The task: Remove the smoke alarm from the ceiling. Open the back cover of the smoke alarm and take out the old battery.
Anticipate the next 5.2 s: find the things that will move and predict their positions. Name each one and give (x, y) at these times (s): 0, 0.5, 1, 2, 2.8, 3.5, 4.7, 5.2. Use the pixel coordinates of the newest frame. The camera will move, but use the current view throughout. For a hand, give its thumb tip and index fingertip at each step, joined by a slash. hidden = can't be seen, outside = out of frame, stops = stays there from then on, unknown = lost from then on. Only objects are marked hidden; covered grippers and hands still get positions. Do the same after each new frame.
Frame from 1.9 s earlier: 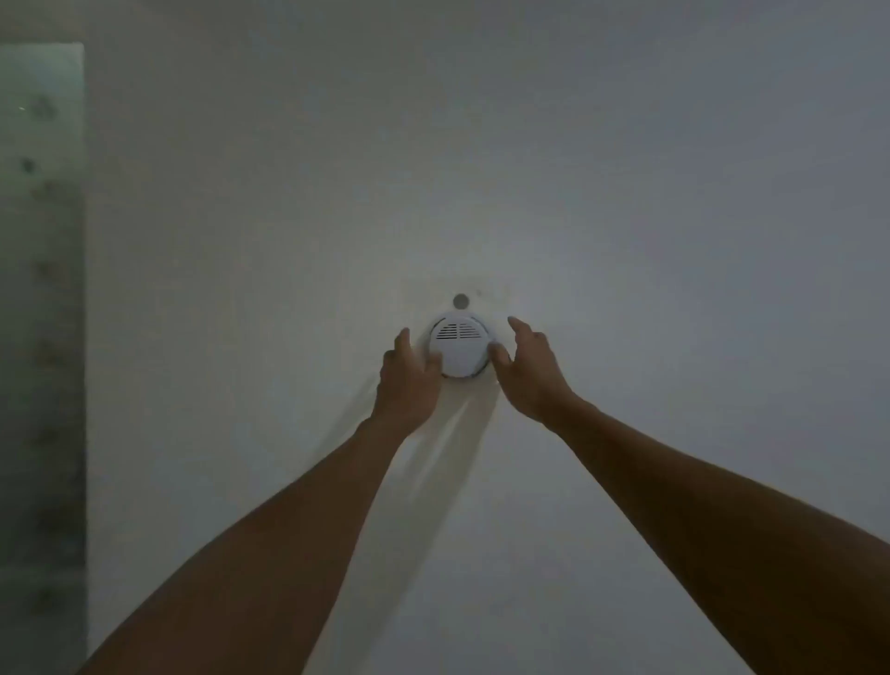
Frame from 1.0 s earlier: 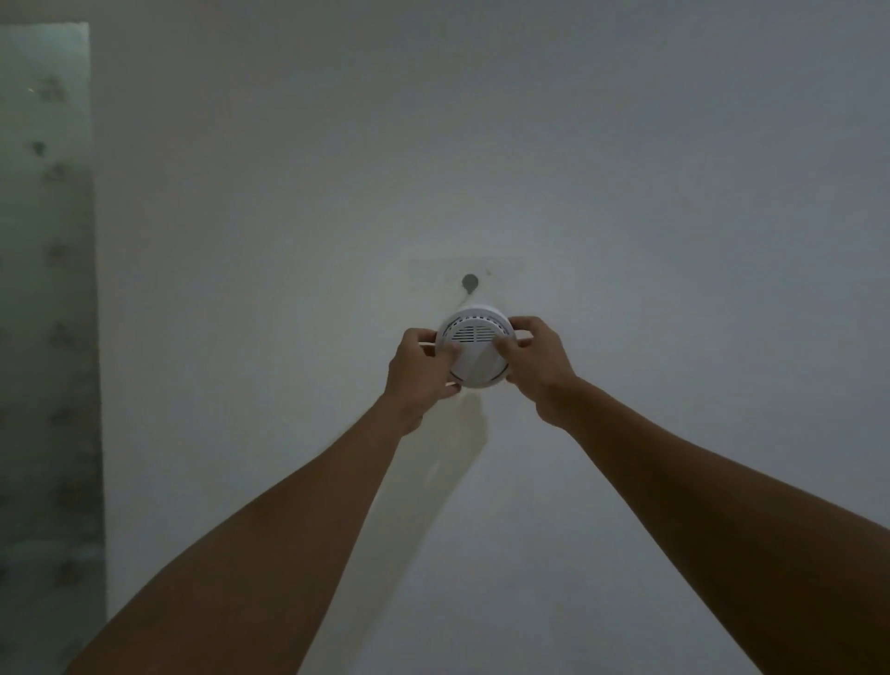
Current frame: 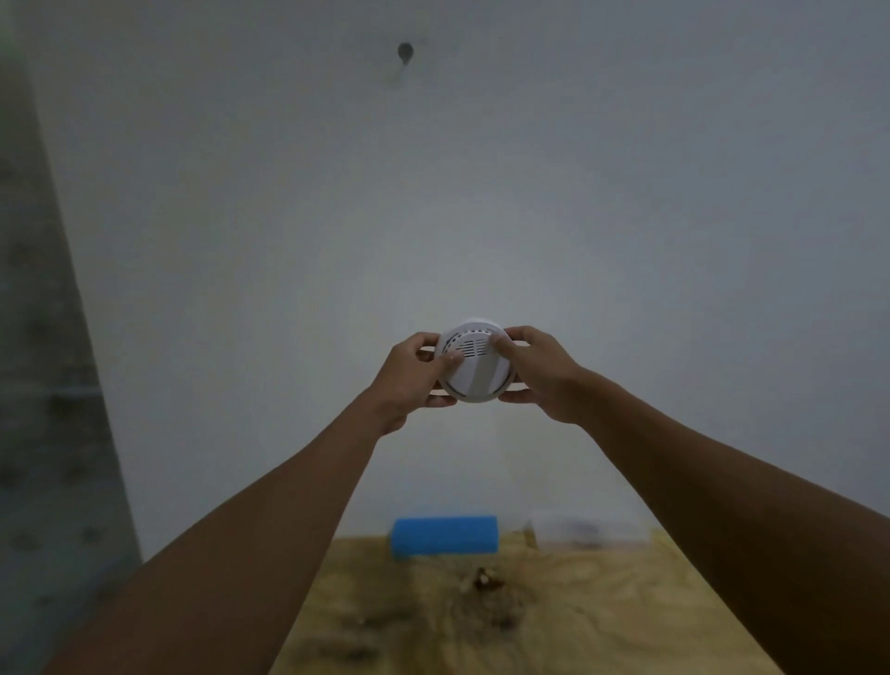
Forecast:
round white smoke alarm: (476, 360) (487, 578) (501, 674) outside (507, 673) (500, 674) stops
black 9-volt battery: hidden hidden (509, 674) outside outside outside outside (513, 664)
left hand: (460, 354)/(453, 347) (481, 580)/(467, 556) outside/(489, 658) outside/(494, 625) outside/(494, 629) outside/(500, 631) outside/(494, 630) outside/(491, 627)
right hand: (492, 336)/(491, 340) (504, 588)/(508, 552) outside/(519, 668) outside/(478, 641) (599, 652)/(601, 654) (522, 671)/(539, 668) outside/(504, 649) (530, 660)/(516, 639)

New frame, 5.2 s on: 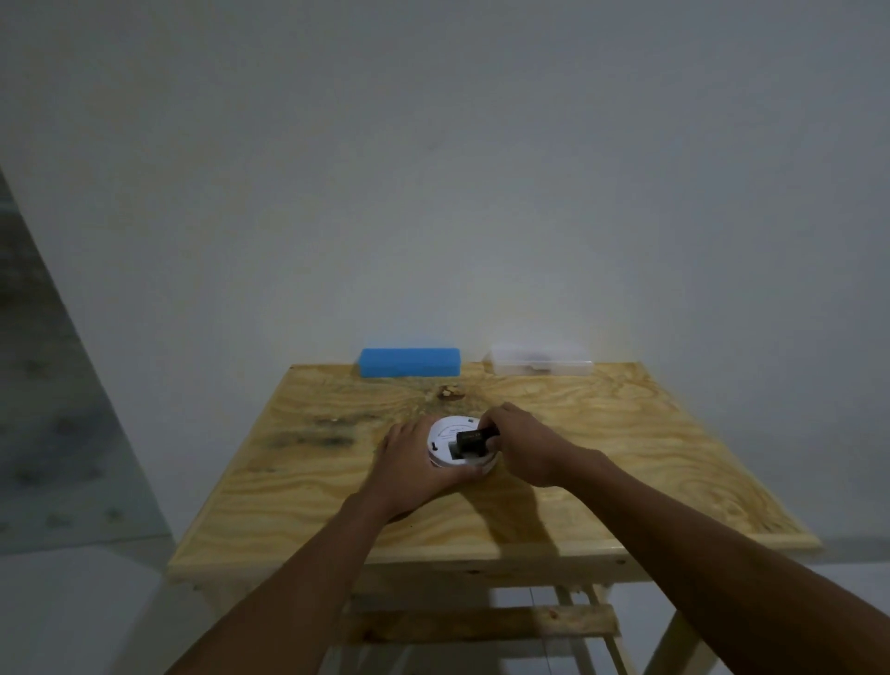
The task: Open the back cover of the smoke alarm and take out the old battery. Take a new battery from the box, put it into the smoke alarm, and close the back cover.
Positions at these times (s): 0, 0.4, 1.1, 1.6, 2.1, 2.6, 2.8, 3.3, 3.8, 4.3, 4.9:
black 9-volt battery: (474, 441) (461, 438) (459, 438) (457, 441) (457, 440) (456, 439) (485, 420) (528, 472) (532, 482) stops
left hand: (483, 461)/(456, 419) (468, 446)/(465, 423) (462, 437)/(457, 420) (461, 440)/(456, 419) (460, 443)/(456, 421) (461, 446)/(457, 425) (470, 453)/(451, 414) (477, 462)/(453, 420) (479, 456)/(455, 421) (489, 390)/(472, 359) (511, 365)/(498, 337)
right hand: (488, 437)/(477, 425) (481, 433)/(468, 423) (481, 438)/(478, 450) (482, 426)/(484, 448) (482, 430)/(477, 446) (473, 437)/(465, 429) (497, 420)/(493, 416) (547, 468)/(536, 459) (549, 483)/(540, 470) (558, 392)/(554, 380) (537, 372)/(532, 354)

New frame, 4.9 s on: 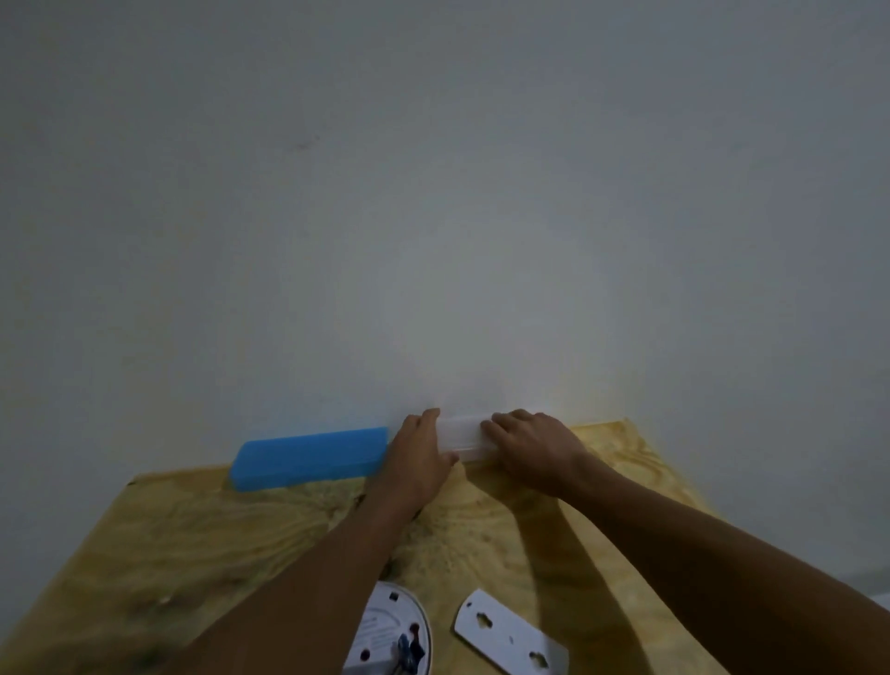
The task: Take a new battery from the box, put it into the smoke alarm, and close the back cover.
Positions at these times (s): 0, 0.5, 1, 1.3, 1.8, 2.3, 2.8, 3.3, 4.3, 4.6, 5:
round white smoke alarm: (384, 636) (384, 636) (384, 636) (384, 636) (384, 636) (384, 636) (384, 636) (384, 636) outside outside outside
black and gold 9-volt battery: hidden hidden (493, 437) (493, 437) (492, 433) (492, 434) (496, 437) (439, 506) outside outside outside
translucent white plastic box: (489, 436) (489, 436) (491, 436) (495, 430) (492, 432) (497, 436) (493, 438) (507, 457) stops
left hand: (459, 448)/(440, 404) (460, 455)/(435, 418) (465, 456)/(431, 430) (469, 461)/(450, 420) (468, 460)/(445, 409) (468, 462)/(444, 436) (457, 462)/(448, 431) (377, 539)/(385, 536) outside/(353, 647) outside outside
right hand: (496, 454)/(488, 427) (501, 444)/(491, 422) (498, 433)/(491, 419) (499, 390)/(506, 382) (486, 439)/(501, 419) (497, 441)/(494, 430) (494, 446)/(495, 435) (432, 505)/(437, 485) outside/(362, 653) outside/(354, 646) (410, 637)/(418, 578)

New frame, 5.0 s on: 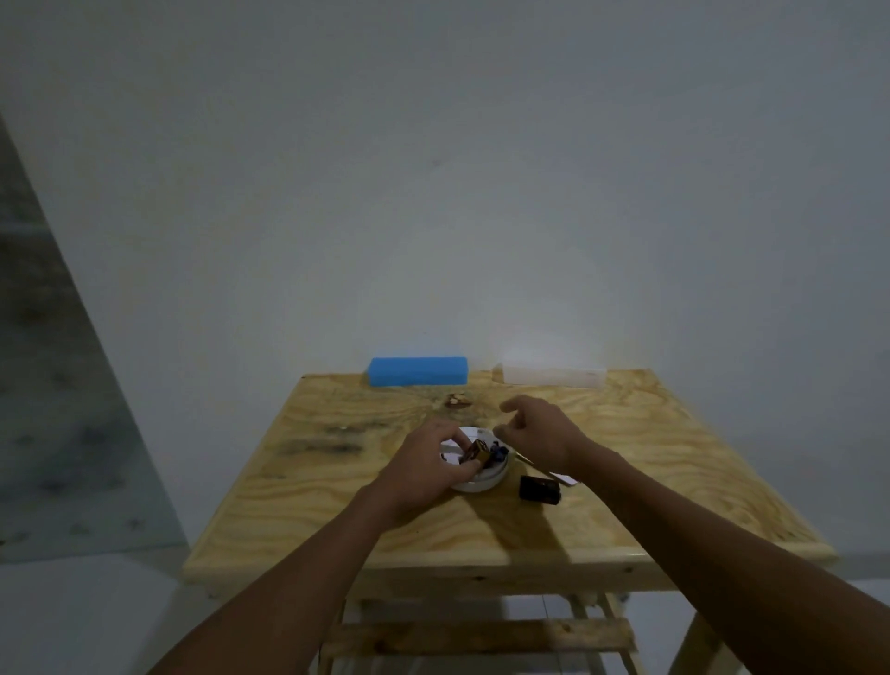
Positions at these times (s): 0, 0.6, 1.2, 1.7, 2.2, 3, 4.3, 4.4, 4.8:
left hand: (479, 464)/(471, 455) (482, 465)/(475, 454) (488, 461)/(482, 453) (486, 464)/(479, 456) (487, 462)/(479, 455) (491, 459)/(481, 456) (483, 474)/(465, 433) stops
right hand: (496, 426)/(498, 409) (499, 439)/(495, 450) (503, 439)/(493, 431) (505, 439)/(494, 408) (503, 445)/(493, 403) (491, 432)/(483, 441) (478, 441)/(482, 449) (475, 441)/(484, 444) (494, 440)/(496, 442)

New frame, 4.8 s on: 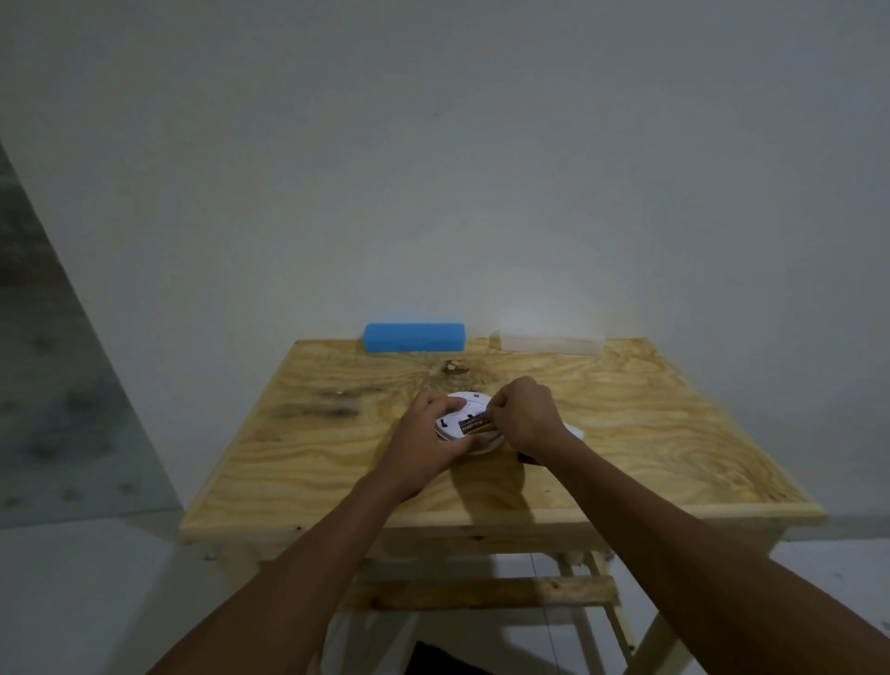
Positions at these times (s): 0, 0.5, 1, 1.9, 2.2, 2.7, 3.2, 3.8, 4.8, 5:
flat white back cover plate: (573, 433) (558, 427) (544, 422) (469, 413) stops
left hand: (481, 436)/(463, 396) (481, 438)/(464, 398) (486, 446)/(460, 387) (476, 447)/(438, 371) (479, 447)/(438, 372) (483, 443)/(458, 390) (462, 419)/(457, 394) (466, 430)/(458, 397) (463, 424)/(462, 412) (456, 420)/(461, 401)
right hand: (492, 405)/(494, 406) (491, 398)/(489, 405) (529, 427)/(550, 423) (481, 419)/(451, 411) (480, 413)/(448, 411) (492, 409)/(473, 398) (500, 416)/(477, 393) (499, 415)/(485, 395) (500, 435)/(485, 399) (499, 436)/(489, 404)

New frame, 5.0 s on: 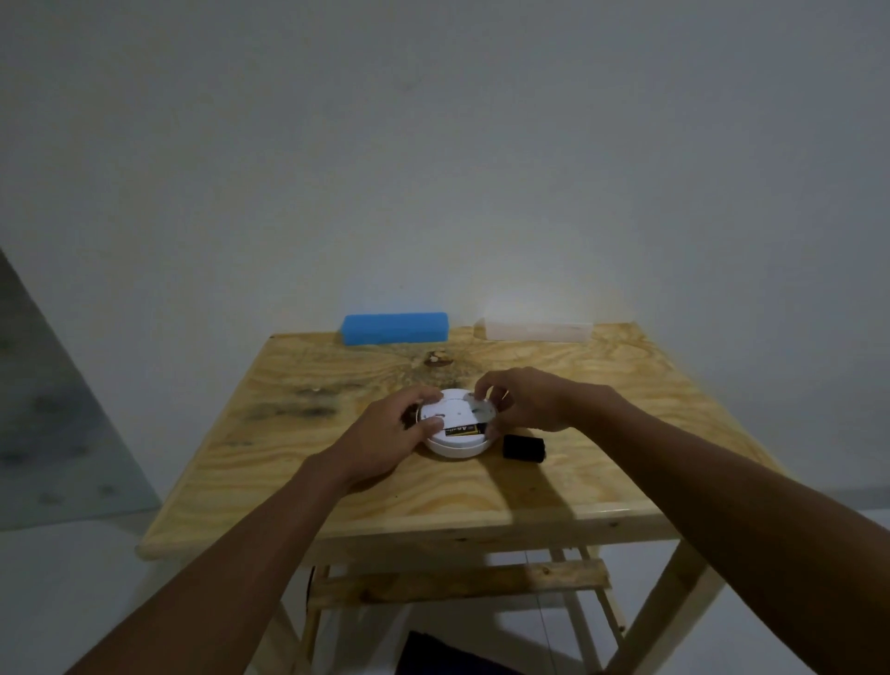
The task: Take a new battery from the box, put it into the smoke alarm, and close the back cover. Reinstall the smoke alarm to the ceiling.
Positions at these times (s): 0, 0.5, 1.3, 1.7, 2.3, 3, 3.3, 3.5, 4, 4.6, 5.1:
round white smoke alarm: (456, 423) (457, 423) (456, 399) (456, 356) (433, 145) outside outside outside outside outside outside
left hand: (439, 417)/(444, 397) (437, 419)/(443, 397) (451, 401)/(446, 388) (444, 356)/(440, 340) (413, 132)/(413, 129) outside outside outside outside outside outside
right hand: (484, 432)/(473, 398) (483, 432)/(475, 396) (470, 410)/(462, 386) (457, 356)/(461, 338) (442, 99)/(445, 107) outside outside outside outside outside outside

